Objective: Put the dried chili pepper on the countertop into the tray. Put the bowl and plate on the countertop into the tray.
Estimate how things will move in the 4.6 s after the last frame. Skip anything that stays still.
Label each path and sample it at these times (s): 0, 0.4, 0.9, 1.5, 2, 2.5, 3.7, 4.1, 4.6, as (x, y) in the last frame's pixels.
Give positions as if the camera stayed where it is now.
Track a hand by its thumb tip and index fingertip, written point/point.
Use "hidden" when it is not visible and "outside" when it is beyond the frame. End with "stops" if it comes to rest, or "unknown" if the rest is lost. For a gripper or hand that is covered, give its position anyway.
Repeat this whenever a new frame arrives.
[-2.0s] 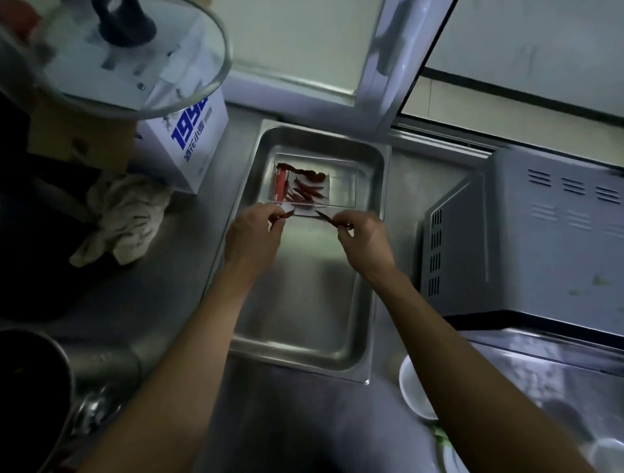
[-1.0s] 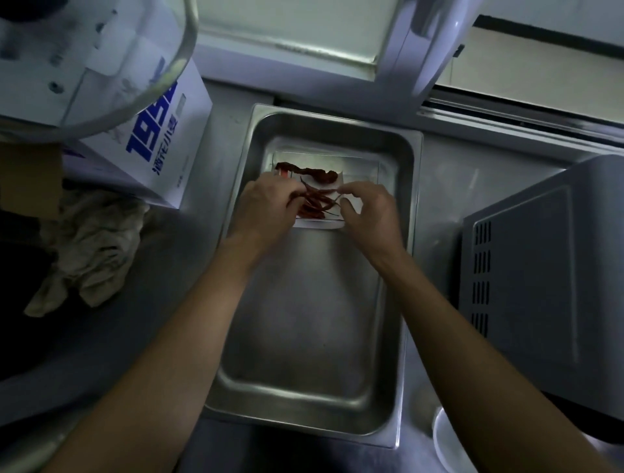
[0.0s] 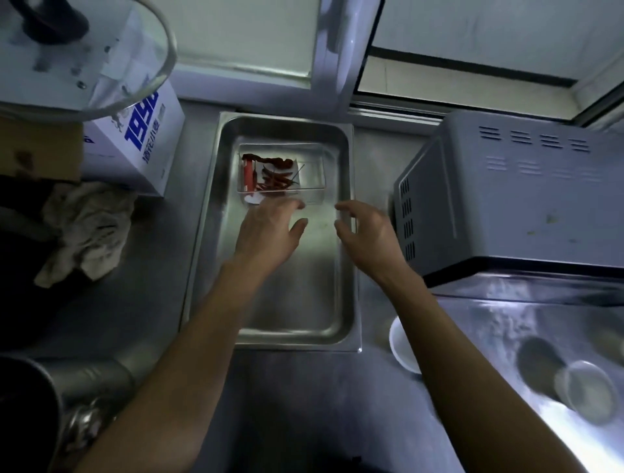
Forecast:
small white bowl: (404, 345) (404, 345) (404, 345) (404, 345) (404, 345) (420, 333) (562, 391) (560, 396) (462, 417)
small white bowl: (588, 392) (588, 392) (588, 392) (588, 392) (588, 392) (588, 392) (580, 388) (583, 384) (512, 399)
left hand: (305, 219)/(302, 203) (335, 289)/(328, 262) (458, 432)/(450, 397) (491, 450)/(489, 414) (442, 381)/(439, 339) (427, 368)/(428, 317) (580, 426)/(574, 367) (580, 431)/(570, 371) (486, 452)/(467, 388)
right hand: (338, 221)/(338, 204) (373, 302)/(370, 279) (508, 451)/(501, 418) outside/(542, 455) (497, 407)/(490, 384) (492, 385)/(484, 366) (572, 414)/(590, 364) (573, 410)/(585, 359) (497, 435)/(508, 370)

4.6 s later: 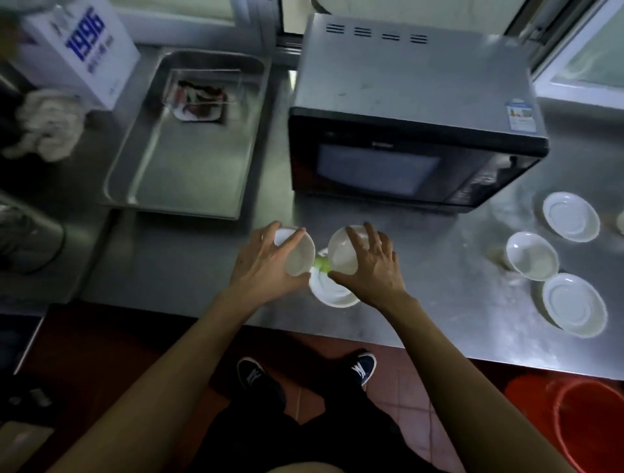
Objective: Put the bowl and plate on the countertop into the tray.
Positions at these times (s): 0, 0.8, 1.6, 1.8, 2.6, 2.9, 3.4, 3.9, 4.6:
small white bowl: (293, 251) (146, 218) (175, 143) (178, 133) (159, 125) hidden hidden hidden hidden
small white bowl: (347, 250) (210, 205) (205, 148) (206, 140) (178, 123) (162, 129) (167, 137) stops
left hand: (307, 277)/(301, 230) (167, 238)/(155, 199) (190, 159)/(179, 128) (193, 147)/(183, 118) (152, 137)/(145, 119) (135, 143)/(129, 125) (132, 146)/(131, 133) (150, 153)/(148, 132) (186, 195)/(192, 170)
right hand: (328, 274)/(349, 227) (195, 231)/(208, 183) (190, 168)/(207, 128) (190, 159)/(208, 121) (164, 139)/(181, 108) (153, 148)/(162, 114) (157, 157)/(166, 128) (186, 164)/(194, 143) (234, 217)/(246, 196)

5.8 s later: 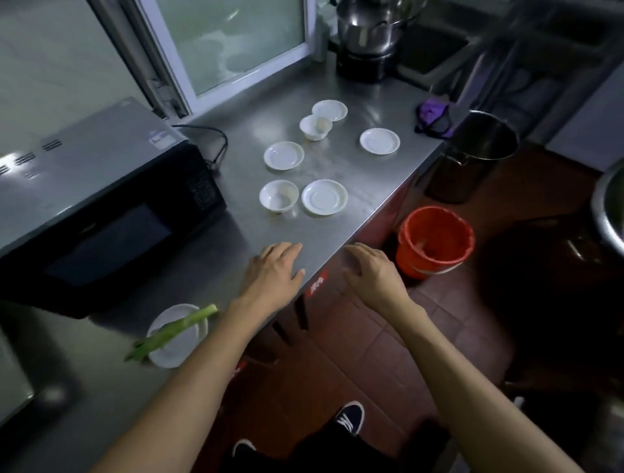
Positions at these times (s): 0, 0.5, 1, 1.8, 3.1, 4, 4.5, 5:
small white bowl: (279, 196) (279, 196) (279, 196) (282, 181) (286, 160) (226, 339) outside outside
small white bowl: (315, 127) (315, 127) (315, 127) (315, 127) (309, 138) (236, 278) (195, 402) (89, 452)
left hand: (301, 267)/(297, 240) (320, 237)/(315, 213) (293, 204)/(283, 181) (304, 186)/(282, 169) (304, 160)/(279, 145) (255, 316)/(201, 326) (228, 448)/outside outside
right hand: (347, 273)/(347, 248) (363, 246)/(362, 227) (333, 196)/(332, 181) (323, 155)/(316, 139) (308, 148)/(299, 130) (252, 300)/(212, 277) (221, 425)/(160, 415) outside/(50, 470)

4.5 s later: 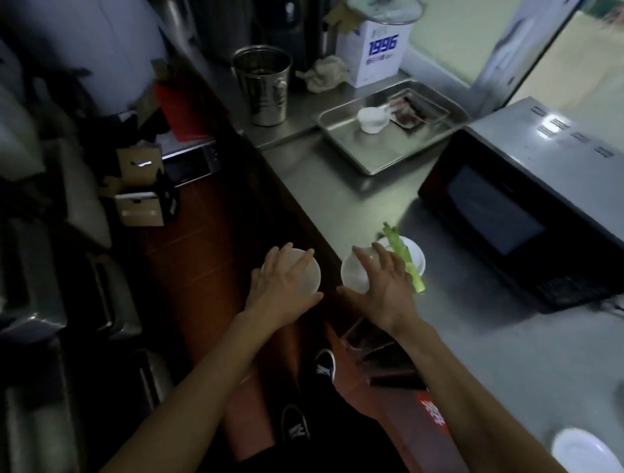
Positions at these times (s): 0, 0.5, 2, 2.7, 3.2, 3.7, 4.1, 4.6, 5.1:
small white bowl: (300, 271) (294, 212) (381, 105) (380, 118) (379, 114) (374, 108) hidden hidden hidden
small white bowl: (360, 271) (342, 209) (402, 127) (400, 128) (400, 124) (391, 118) (372, 116) (376, 119) (383, 119)
left hand: (324, 293)/(310, 246) (312, 227)/(301, 192) (385, 118)/(393, 99) (381, 132)/(393, 112) (380, 128)/(391, 109) (369, 114)/(377, 98) (353, 99)/(359, 91) (354, 100)/(359, 93) (367, 106)/(373, 98)
right hand: (340, 289)/(358, 248) (326, 222)/(339, 191) (383, 119)/(409, 109) (384, 118)/(409, 112) (383, 113)/(408, 108) (375, 110)/(397, 102) (358, 113)/(376, 101) (363, 114)/(381, 104) (381, 116)/(397, 113)

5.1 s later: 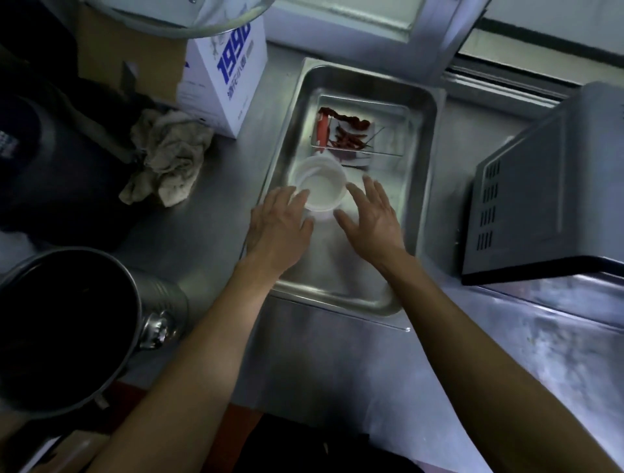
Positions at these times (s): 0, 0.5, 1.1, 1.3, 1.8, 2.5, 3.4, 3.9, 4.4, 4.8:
left hand: (309, 217)/(303, 188) (455, 323)/(454, 288) outside outside outside outside outside outside outside outside
right hand: (338, 212)/(351, 184) (492, 342)/(501, 314) outside outside outside outside outside outside outside outside

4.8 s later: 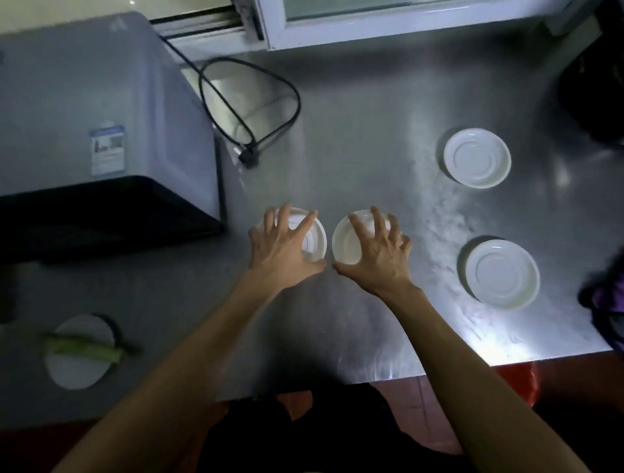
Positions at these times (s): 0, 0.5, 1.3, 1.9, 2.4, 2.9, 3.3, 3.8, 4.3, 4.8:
small white plate: (364, 240) (240, 294) outside outside outside outside outside outside hidden hidden
small white plate: (296, 237) (165, 313) outside outside outside outside outside outside outside outside
left hand: (326, 265)/(312, 213) (198, 332)/(166, 278) outside outside outside outside outside outside outside outside
right hand: (333, 265)/(354, 215) (226, 326)/(225, 266) outside outside outside outside outside outside outside outside

